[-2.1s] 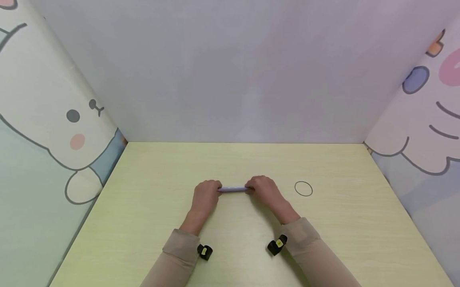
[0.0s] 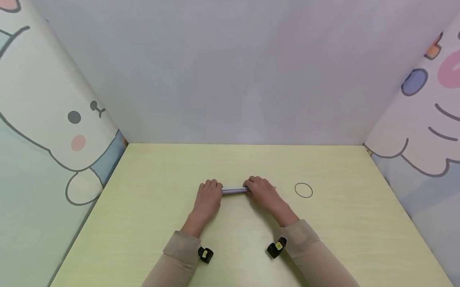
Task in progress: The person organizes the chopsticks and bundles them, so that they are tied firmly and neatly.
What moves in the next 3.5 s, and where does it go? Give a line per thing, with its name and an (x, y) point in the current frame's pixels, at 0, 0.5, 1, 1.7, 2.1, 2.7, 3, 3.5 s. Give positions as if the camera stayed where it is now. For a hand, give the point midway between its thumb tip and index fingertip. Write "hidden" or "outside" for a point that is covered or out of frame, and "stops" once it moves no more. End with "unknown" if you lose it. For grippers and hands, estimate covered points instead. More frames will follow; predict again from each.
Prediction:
bunch of pastel chopsticks: (238, 191) (236, 185) (234, 181) stops
left hand: (217, 195) (214, 184) (215, 176) (212, 175) (215, 179) (216, 180) (217, 180) (212, 179)
right hand: (245, 192) (247, 189) (250, 181) (260, 173) (263, 172) (267, 168) (267, 162) (261, 171)

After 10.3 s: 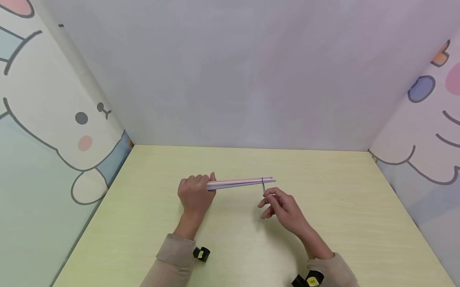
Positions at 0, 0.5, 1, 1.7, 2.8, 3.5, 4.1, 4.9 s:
bunch of pastel chopsticks: (229, 183) (229, 183) (230, 184) (233, 187) (236, 191) (233, 194) (231, 192) (229, 189)
dark elastic band: (264, 187) (259, 195) (265, 190) (266, 193) (272, 193) (270, 196) (267, 193) (264, 191)
right hand: (266, 201) (252, 209) (265, 196) (264, 196) (275, 190) (265, 202) (269, 200) (256, 211)

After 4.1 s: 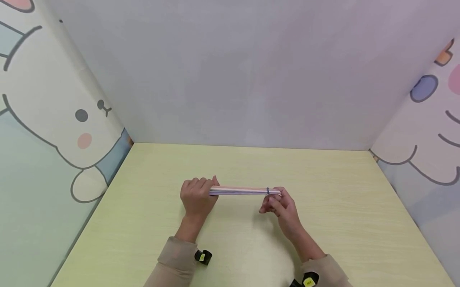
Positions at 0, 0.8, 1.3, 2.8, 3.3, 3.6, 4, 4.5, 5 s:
right hand: (270, 199) (257, 210) (247, 218) (266, 200) (274, 194) (275, 191) (273, 191) (267, 196) (267, 198)

